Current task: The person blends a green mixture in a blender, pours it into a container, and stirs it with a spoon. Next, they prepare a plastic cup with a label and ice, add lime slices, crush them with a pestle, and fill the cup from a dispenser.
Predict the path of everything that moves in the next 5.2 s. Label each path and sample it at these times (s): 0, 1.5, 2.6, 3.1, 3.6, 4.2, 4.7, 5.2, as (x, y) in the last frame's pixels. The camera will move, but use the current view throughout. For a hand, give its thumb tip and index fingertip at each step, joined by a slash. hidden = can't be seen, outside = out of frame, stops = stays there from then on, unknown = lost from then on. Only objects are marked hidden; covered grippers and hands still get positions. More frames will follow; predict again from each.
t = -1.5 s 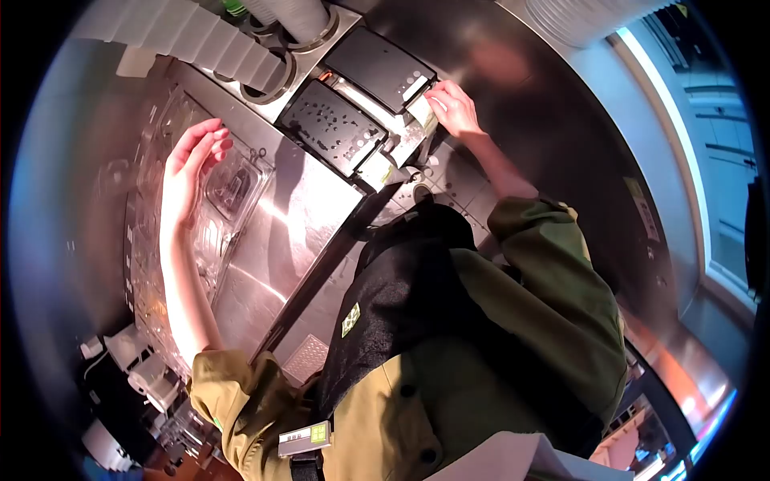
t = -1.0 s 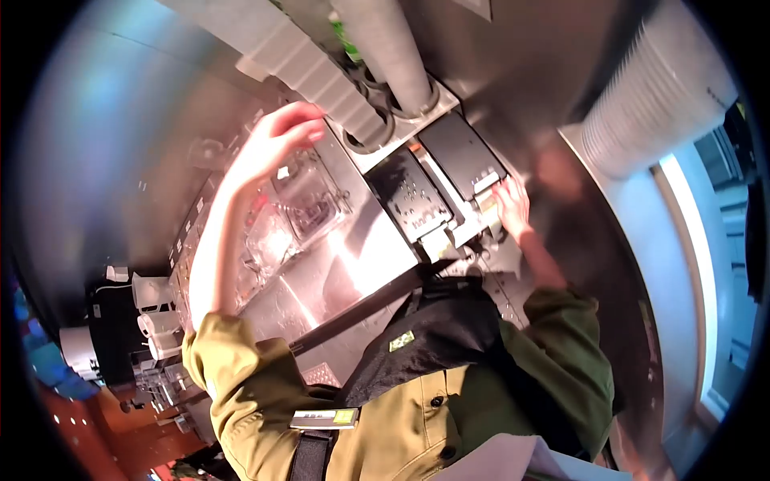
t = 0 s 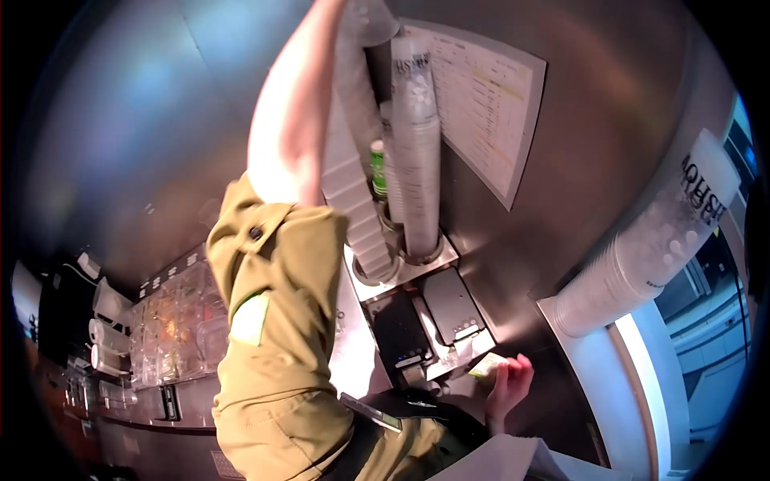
translucent plastic cup: (371, 22) (280, 367) (263, 373) stops
tall translucent plastic cup: hidden hidden hidden hidden hidden (379, 385) (364, 436) (330, 466)
white and green sticker label: (486, 366) (284, 368) hidden hidden (280, 374) (280, 374) (280, 374) hidden
white and green sticker label: hidden (483, 342) hidden (467, 352) (466, 366) (467, 367) (465, 362) (408, 451)
left hand: outside (289, 368)/(267, 367) (377, 101)/(372, 98) (388, 79)/(377, 80) outside (305, 407)/(315, 395) (338, 467)/(351, 457) outside
right hand: (502, 367)/(518, 356) (472, 357)/(477, 349) (477, 355)/(477, 350) (474, 359)/(475, 355) (476, 360)/(476, 358) (477, 363)/(475, 358) (474, 359)/(474, 354) (408, 445)/(411, 436)

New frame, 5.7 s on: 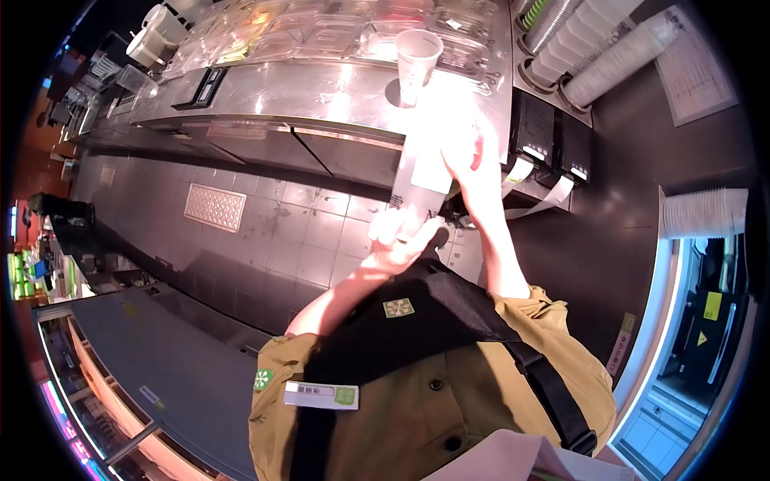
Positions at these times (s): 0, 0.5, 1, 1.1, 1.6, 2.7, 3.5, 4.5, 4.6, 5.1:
translucent plastic cup: (416, 65) (418, 62) (240, 64) (174, 105) (91, 156) (84, 113) stops
tall translucent plastic cup: (425, 172) (329, 163) (169, 178) (155, 201) (94, 191) (73, 133) (79, 120) stops
white and green sticker label: (433, 166) (277, 182) (192, 199) (178, 222) (116, 196) hidden (88, 121) hidden hidden hidden
left hand: (429, 233)/(436, 220) (304, 153)/(329, 147) (154, 191)/(170, 174) (143, 217)/(153, 198) (90, 198)/(94, 189) (76, 131)/(73, 137) (81, 162)/(79, 169) (100, 167)/(102, 169) stops
right hand: (444, 155)/(464, 128) (408, 97)/(435, 80) (226, 81)/(240, 60) (165, 117)/(169, 100) (87, 160)/(90, 152) (85, 119)/(87, 110) (113, 105)/(114, 96) (117, 101)/(118, 98) (119, 95)/(120, 93) (113, 114)/(117, 113)

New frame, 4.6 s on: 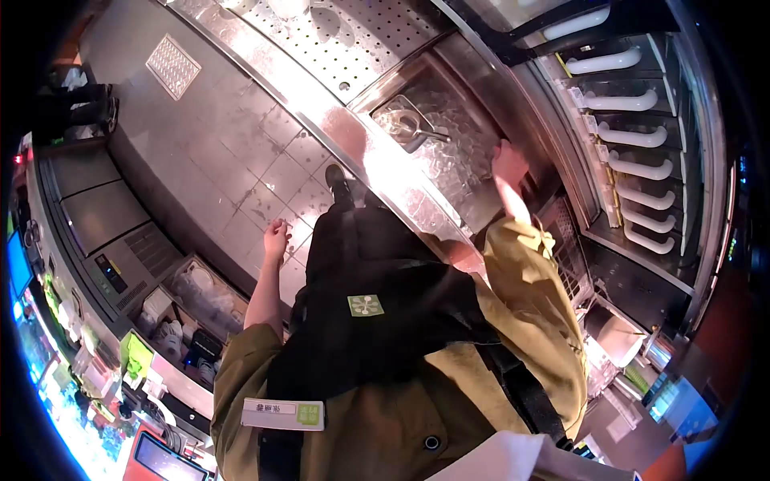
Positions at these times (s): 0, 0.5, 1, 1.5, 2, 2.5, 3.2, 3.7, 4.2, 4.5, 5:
metal ice scoop: (407, 127) (394, 121) (464, 144) (456, 163) (563, 277) (594, 402) (595, 384) (543, 251) (456, 161) hidden hidden
clear shaker cup: (582, 373) (582, 373) (582, 373) (582, 373) (582, 373) (582, 373) (591, 356) (420, 353) (414, 328) (535, 318) (582, 372)
left hand: (285, 223)/(284, 223) (302, 229)/(300, 227) (294, 274)/(292, 273) (281, 247)/(277, 242) (455, 239)/(457, 216) (582, 391)/(610, 380) (581, 380)/(610, 369) (467, 386)/(428, 403) (460, 380)/(404, 374) (550, 370)/(574, 332) (588, 399)/(609, 373)
right hand: (497, 148)/(503, 146) (406, 121)/(414, 123) (465, 151)/(473, 159) (490, 174)/(492, 182) (559, 295)/(550, 292) (590, 414)/(585, 414) (598, 393)/(596, 389) (556, 261)/(548, 259) (478, 168)/(468, 182) (568, 315)/(561, 309) (595, 378)/(591, 381)

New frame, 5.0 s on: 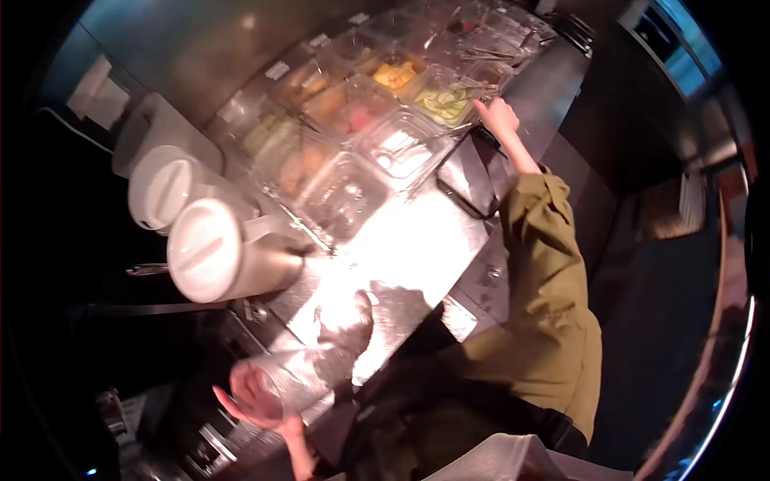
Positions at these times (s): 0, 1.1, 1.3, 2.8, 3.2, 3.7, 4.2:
clear shaker cup: (286, 382) (387, 192) (393, 181) (460, 125) (451, 207) (407, 268) (450, 161)
metal tongs: hidden (470, 136) (468, 136) (491, 73) (463, 103) (454, 102) (500, 98)
lime slice: hidden hidden hidden hidden (412, 208) (389, 278) hidden
left hand: (303, 418)/(212, 391) (440, 178)/(319, 150) (439, 174)/(335, 136) (481, 135)/(411, 84) (478, 224)/(400, 156) (454, 279)/(343, 255) (486, 183)/(399, 129)
right hand: (472, 107)/(487, 108) (476, 103)/(473, 89) (485, 112)/(492, 105) (522, 70)/(506, 57) (464, 109)/(454, 97) (459, 106)/(464, 101) (531, 102)/(518, 92)

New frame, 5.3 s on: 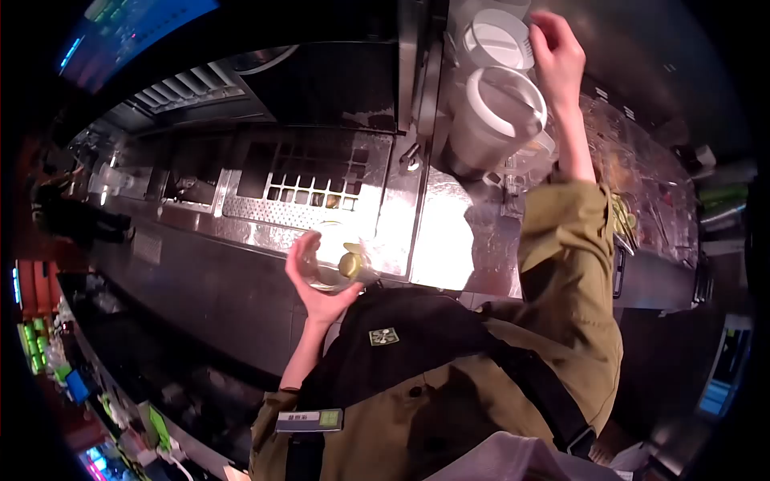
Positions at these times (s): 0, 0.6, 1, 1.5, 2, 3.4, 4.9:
clear shaker cup: (336, 257) (365, 255) (392, 242) (397, 237) stops
lime slice: (350, 265) (366, 252) (382, 241) stops
translucent white pestle: hidden (430, 103) (442, 131) (342, 159) (232, 196) (251, 206) (555, 220)
left hand: (363, 284)/(297, 240) (375, 290)/(342, 230) (397, 277)/(376, 214) (297, 178)/(334, 164) (221, 200)/(243, 199) (262, 192)/(266, 180) (314, 193)/(304, 139)
right hand: (527, 33)/(527, 21) (417, 126)/(427, 127) (454, 154)/(474, 149) (354, 188)/(354, 140) (399, 150)/(415, 140) (375, 189)/(384, 180) (605, 316)/(626, 228)

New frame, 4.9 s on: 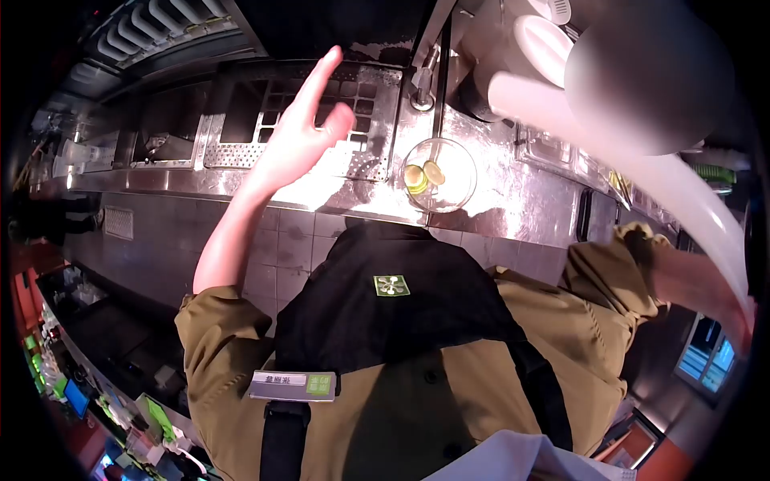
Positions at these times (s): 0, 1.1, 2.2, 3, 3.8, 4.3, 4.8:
clear shaker cup: (437, 176) (424, 159) (433, 182) stops
translucent white pestle: (650, 174) (528, 196) (536, 180) (562, 181) (547, 202) (566, 213) (578, 219)
left hand: (364, 118)/(344, 54) (461, 204)/(476, 163) (455, 206)/(467, 162) (456, 209)/(469, 164) (460, 188)/(466, 148) (462, 192)/(469, 145) (459, 191)/(473, 144)
right hand: (690, 259)/(701, 193) (590, 218)/(588, 191) (555, 181)/(562, 162) (520, 151)/(532, 142) (574, 230)/(558, 197) (507, 208)/(498, 159) (509, 229)/(504, 172)

